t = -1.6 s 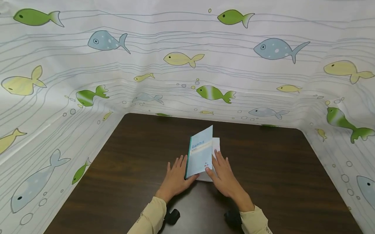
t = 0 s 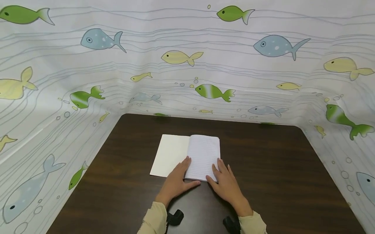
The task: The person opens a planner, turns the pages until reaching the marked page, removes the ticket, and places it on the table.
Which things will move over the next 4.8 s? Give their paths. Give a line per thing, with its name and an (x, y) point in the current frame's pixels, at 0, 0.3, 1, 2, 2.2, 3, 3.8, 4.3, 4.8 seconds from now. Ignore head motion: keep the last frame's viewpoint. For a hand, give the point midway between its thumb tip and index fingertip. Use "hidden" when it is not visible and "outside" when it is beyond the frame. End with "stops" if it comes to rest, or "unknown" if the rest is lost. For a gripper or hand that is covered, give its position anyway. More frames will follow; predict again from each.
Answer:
left hand: (192, 172) (188, 171) (184, 171) (176, 164) (163, 158) (193, 174) (187, 169) (182, 172) (179, 168)
right hand: (207, 173) (203, 173) (211, 164) (213, 163) (212, 164) (209, 168) (205, 169) (213, 164) (213, 167)

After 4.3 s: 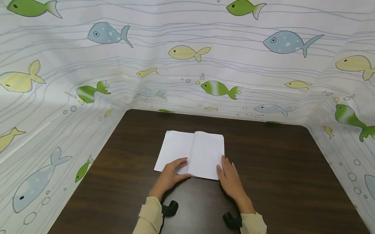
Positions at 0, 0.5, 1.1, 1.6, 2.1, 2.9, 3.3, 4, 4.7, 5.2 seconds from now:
left hand: (186, 169) (184, 165) (162, 156) (196, 169) (197, 171) (188, 166) (176, 163) (184, 164) (163, 153) (200, 171)

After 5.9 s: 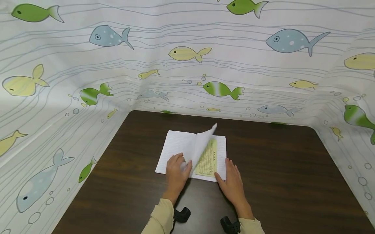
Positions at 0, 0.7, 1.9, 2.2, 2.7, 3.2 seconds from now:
light blue Gambit planner notebook: (193, 155) (193, 156) (193, 157) (194, 157) (209, 159) (210, 158)
pale yellow paper ticket: (207, 158) (207, 158) (255, 166) (259, 165) stops
left hand: (185, 164) (203, 172) (165, 159) (159, 158) (194, 164) unknown
right hand: (219, 168) (220, 166) (253, 162) (217, 171) (223, 167) unknown

